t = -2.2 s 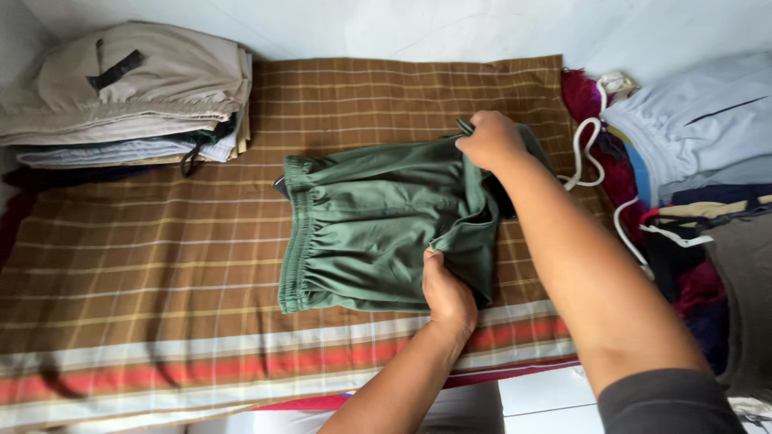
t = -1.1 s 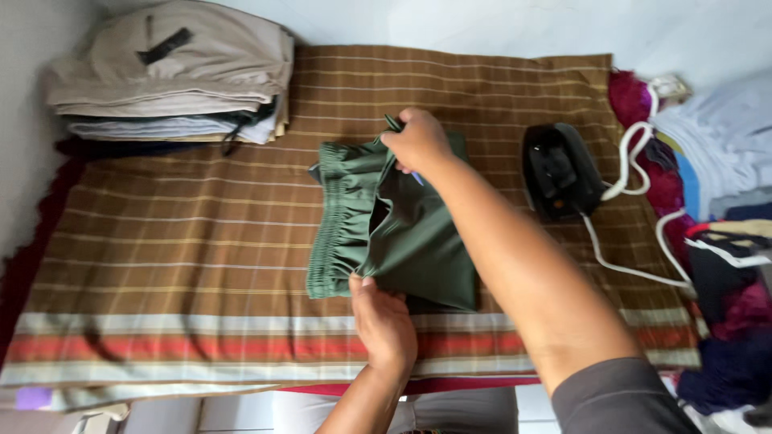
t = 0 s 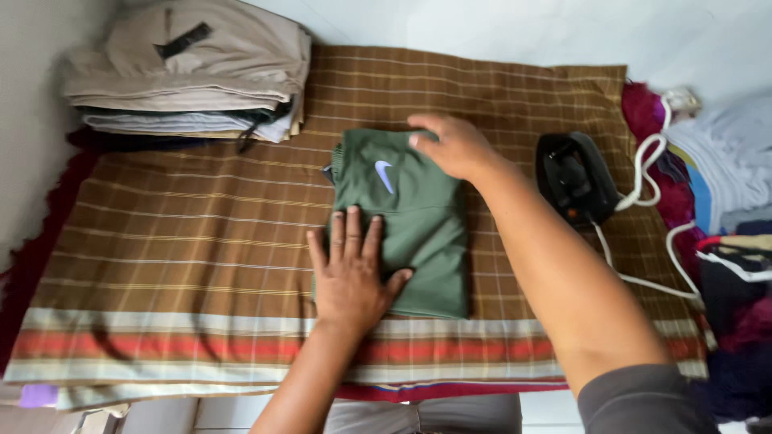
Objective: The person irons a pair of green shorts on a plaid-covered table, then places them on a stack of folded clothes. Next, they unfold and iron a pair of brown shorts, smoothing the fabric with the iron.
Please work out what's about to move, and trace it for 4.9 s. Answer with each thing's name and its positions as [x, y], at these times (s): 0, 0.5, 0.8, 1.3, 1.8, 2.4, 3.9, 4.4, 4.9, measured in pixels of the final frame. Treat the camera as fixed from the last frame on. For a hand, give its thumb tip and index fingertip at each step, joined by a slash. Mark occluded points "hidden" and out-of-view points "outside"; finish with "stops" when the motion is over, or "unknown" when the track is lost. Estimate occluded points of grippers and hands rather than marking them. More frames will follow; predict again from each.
black clothes iron: [575, 178] [575, 178] [575, 178] [575, 178] [575, 178] [575, 178] [452, 185] [456, 187] [448, 173]
left hand: [411, 275]/[377, 220] [487, 327]/[482, 267] [487, 341]/[486, 274] [419, 236]/[410, 189] [400, 184]/[396, 148] [461, 240]/[444, 187] [471, 290]/[421, 220] [468, 252]/[420, 190] [471, 252]/[418, 187]
right hand: [415, 137]/[408, 123] [407, 156]/[412, 135] [398, 160]/[402, 129] [408, 165]/[405, 131] [400, 191]/[397, 166] [522, 143]/[549, 116] [429, 162]/[454, 142] [434, 155]/[459, 142] [433, 159]/[446, 140]

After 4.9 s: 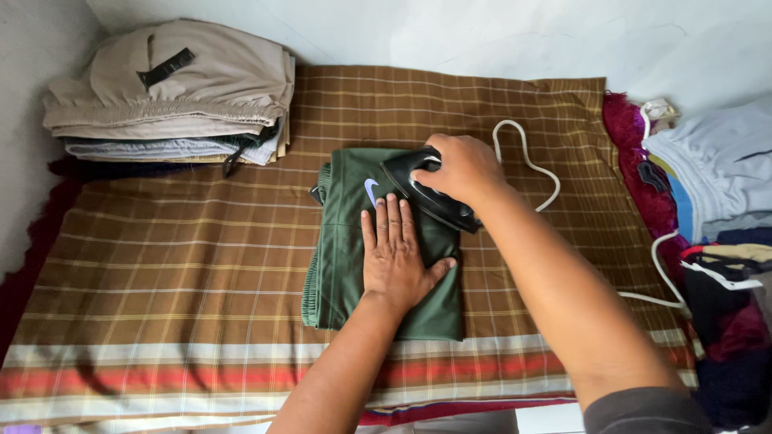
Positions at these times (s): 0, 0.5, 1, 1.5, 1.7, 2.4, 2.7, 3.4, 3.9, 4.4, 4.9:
green shorts: [386, 244] [382, 244] [383, 243] [379, 252] [375, 255] [376, 251] [376, 251] [376, 251] [383, 243] stops
black clothes iron: [432, 189] [390, 175] [368, 158] [382, 185] [384, 200] [357, 243] [369, 290] [359, 309] [423, 312] [450, 316] [457, 291]
left hand: [458, 266]/[403, 203] [460, 272]/[393, 196] [456, 269]/[401, 200] [399, 277]/[349, 227] [362, 263]/[318, 220] [276, 270]/[265, 235] [263, 266]/[273, 230] [300, 241]/[308, 211] [354, 253]/[366, 225] [401, 310]/[376, 236] [436, 315]/[393, 232]
right hand: [417, 175]/[430, 155] [375, 184]/[373, 155] [351, 155]/[358, 135] [353, 150]/[381, 139] [365, 163]/[384, 149] [334, 224]/[351, 210] [349, 270]/[363, 254] [334, 317]/[342, 293] [407, 295]/[423, 281] [440, 292]/[456, 278] [451, 278]/[470, 247]

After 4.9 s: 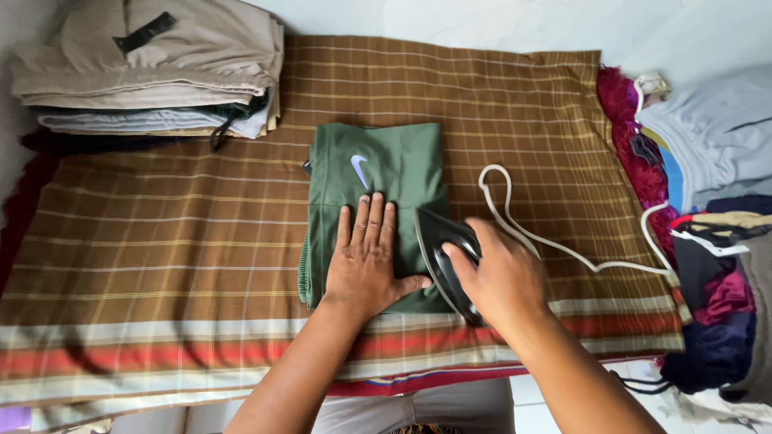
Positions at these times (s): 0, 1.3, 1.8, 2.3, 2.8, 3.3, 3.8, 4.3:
black clothes iron: [456, 263] [453, 165] [432, 157] [438, 168] [444, 179] [445, 168] [438, 234] [341, 215]
left hand: [434, 289]/[390, 207] [435, 296]/[451, 254] [439, 293]/[449, 248] [450, 293]/[434, 223] [421, 278]/[383, 218] [416, 281]/[377, 220] [418, 284]/[374, 216] [375, 266]/[335, 217]
right hand: [449, 251]/[467, 221] [442, 134]/[467, 126] [422, 136]/[445, 133] [426, 147]/[452, 150] [428, 168]/[440, 157] [434, 131]/[460, 125] [428, 200]/[440, 184] [347, 189]/[363, 173]

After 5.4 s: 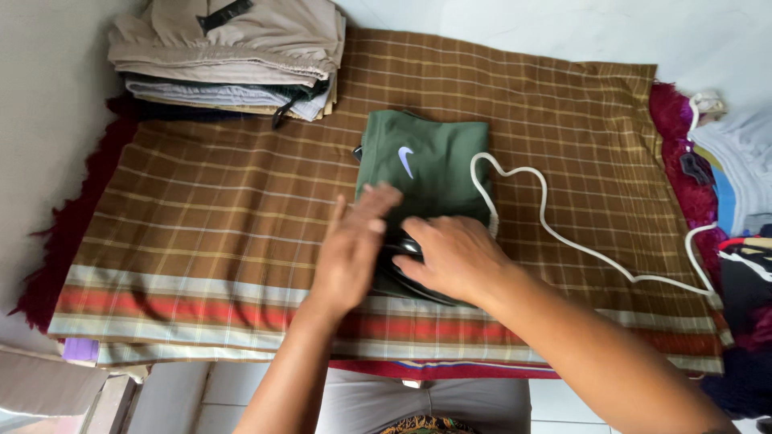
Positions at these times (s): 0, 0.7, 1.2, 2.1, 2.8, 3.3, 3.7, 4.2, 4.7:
green shorts: [422, 205] [434, 209] [435, 210] [426, 192] [438, 161] [441, 170] [433, 171] [432, 166] [427, 172]
black clothes iron: [422, 263] [556, 212] [647, 202] [647, 202] [647, 202] [632, 208] [625, 182] [563, 164] [548, 162]
left hand: [378, 222]/[399, 196] [404, 250]/[369, 192] [401, 228]/[378, 210] [387, 141]/[374, 130] [379, 196]/[394, 191] [448, 201]/[454, 175] [477, 221]/[451, 163] [477, 215]/[469, 178] [469, 224]/[466, 192]
right hand: [399, 260]/[409, 240] [506, 191]/[531, 186] [498, 170]/[495, 122] [472, 178]/[513, 166] [486, 220]/[479, 206] [542, 175]/[559, 149] [563, 156]/[583, 133] [522, 139]/[521, 110] [522, 151]/[529, 125]

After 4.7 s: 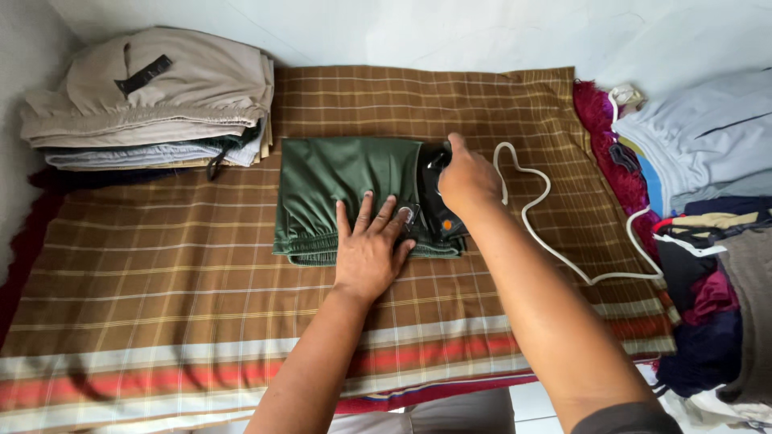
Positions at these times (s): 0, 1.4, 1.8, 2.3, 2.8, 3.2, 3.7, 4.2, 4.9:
green shorts: [365, 199] [361, 194] [359, 195] [355, 197] [355, 197] [341, 193] [327, 202] stops
black clothes iron: [443, 190] [372, 170] [350, 157] [345, 155] [310, 147] [273, 130] [258, 166] [238, 198] [133, 233]
left hand: [414, 243]/[407, 212] [388, 231]/[390, 223] [394, 239]/[404, 228] [338, 224]/[306, 196] [343, 230]/[309, 196] [343, 230]/[310, 194] [257, 219]/[235, 184] [276, 222]/[254, 188] [264, 215]/[259, 193]
right hand: [451, 166]/[456, 139] [378, 163]/[397, 150] [364, 169]/[378, 151] [352, 149]/[376, 140] [324, 161]/[346, 150] [292, 128]/[312, 112] [298, 137]/[329, 146] [281, 160]/[311, 144] [295, 187]/[328, 173]

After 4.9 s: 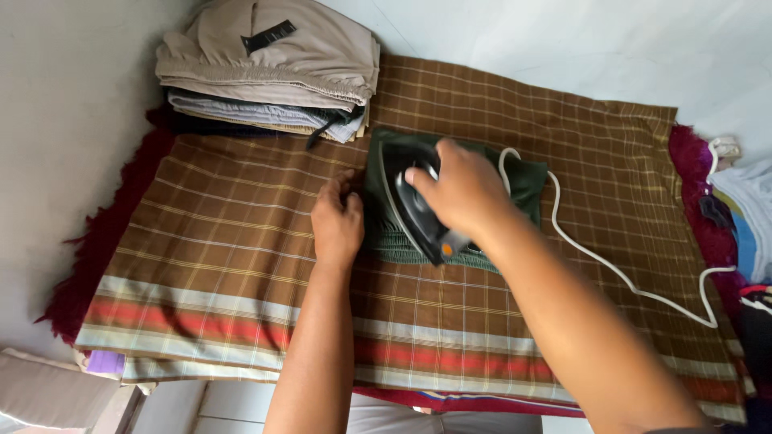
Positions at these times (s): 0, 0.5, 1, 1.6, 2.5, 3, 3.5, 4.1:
green shorts: [452, 200] [452, 200] [452, 200] [454, 204] [465, 205] [465, 207] [472, 208] [463, 207]
black clothes iron: [422, 199] [391, 240] [434, 254] [543, 256] [576, 266] [640, 198] [635, 223] [627, 226]
left hand: [354, 195]/[353, 174] [296, 189]/[291, 168] [370, 196]/[385, 169] [451, 255]/[443, 215] [418, 233]/[383, 186] [397, 223]/[354, 183] [392, 213]/[382, 208] [396, 218]/[384, 209]
right hand: [411, 176]/[439, 168] [370, 231]/[382, 215] [413, 257]/[412, 235] [541, 234]/[563, 233] [565, 236]/[587, 233] [661, 180]/[656, 193] [610, 248]/[630, 248] [507, 243]/[531, 241]

